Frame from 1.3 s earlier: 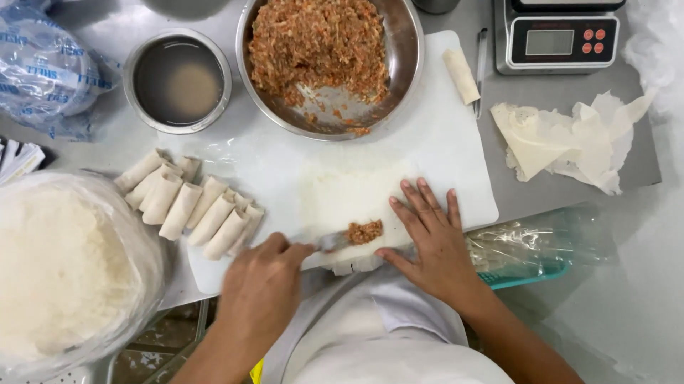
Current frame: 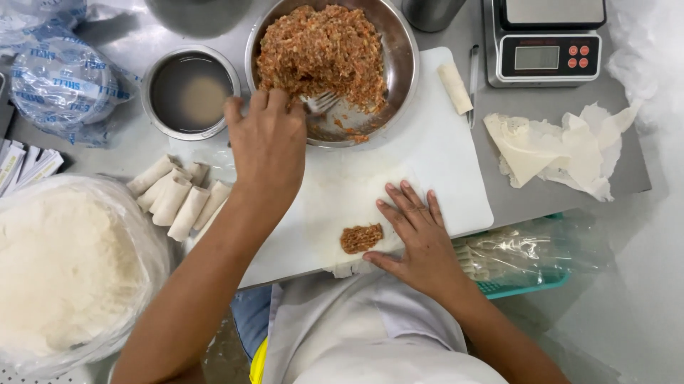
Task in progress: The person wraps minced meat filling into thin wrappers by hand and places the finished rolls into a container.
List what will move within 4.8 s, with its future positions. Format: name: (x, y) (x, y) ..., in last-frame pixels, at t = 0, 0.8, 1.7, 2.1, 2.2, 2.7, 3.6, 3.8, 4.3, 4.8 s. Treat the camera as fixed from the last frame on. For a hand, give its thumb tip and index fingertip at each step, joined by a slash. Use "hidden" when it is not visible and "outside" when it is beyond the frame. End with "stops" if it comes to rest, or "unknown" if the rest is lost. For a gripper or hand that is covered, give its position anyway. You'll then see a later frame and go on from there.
thin spring roll wrapper with meat filling: (356, 219) (363, 229) (354, 205) (350, 199) (350, 198) (360, 188) (346, 180) (346, 185) (349, 210) (349, 208)
left hand: (286, 125)/(297, 116) (388, 188)/(392, 189) (323, 230)/(311, 227) (347, 227)/(348, 219) (339, 223)/(336, 212) (344, 224)/(351, 215) (324, 212)/(333, 212) (308, 185)/(323, 182) (158, 130)/(187, 99) (297, 205)/(323, 169)
right hand: (362, 256)/(377, 204) (363, 258)/(387, 199) (392, 209)/(395, 198) (360, 224)/(361, 220) (361, 212)/(364, 211) (388, 222)/(382, 214) (352, 232)/(336, 213) (350, 227)/(331, 208) (350, 254)/(341, 232) (354, 251)/(342, 236)

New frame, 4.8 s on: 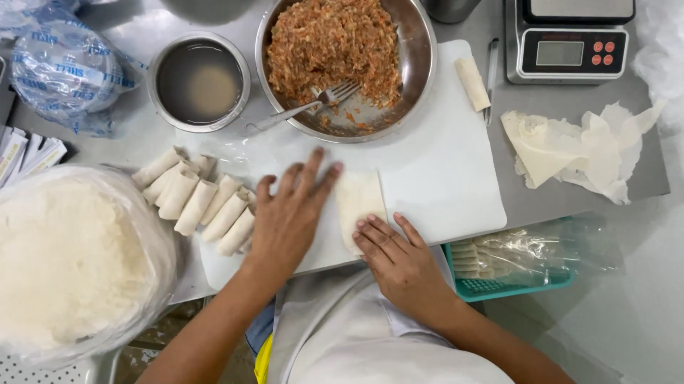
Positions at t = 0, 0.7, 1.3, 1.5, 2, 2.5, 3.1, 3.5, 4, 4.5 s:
thin spring roll wrapper with meat filling: (361, 208) (365, 212) (361, 216) (359, 209) (360, 198) (363, 194) (362, 178) (359, 171) (361, 221) (360, 198)
left hand: (307, 203)/(334, 167) (346, 196)/(373, 175) (350, 251)/(360, 230) (347, 230)/(354, 220) (352, 209)/(355, 205) (355, 206)/(357, 196) (351, 181)/(350, 177) (346, 182)/(347, 166) (346, 228)/(347, 216) (351, 207)/(349, 194)
right hand: (365, 252)/(353, 236) (356, 256)/(350, 234) (377, 244)/(370, 233) (374, 224)/(372, 225) (370, 209)/(372, 210) (368, 185)/(370, 189) (367, 171)/(367, 172) (369, 180)/(366, 170) (374, 221)/(371, 216) (369, 199)/(368, 196)

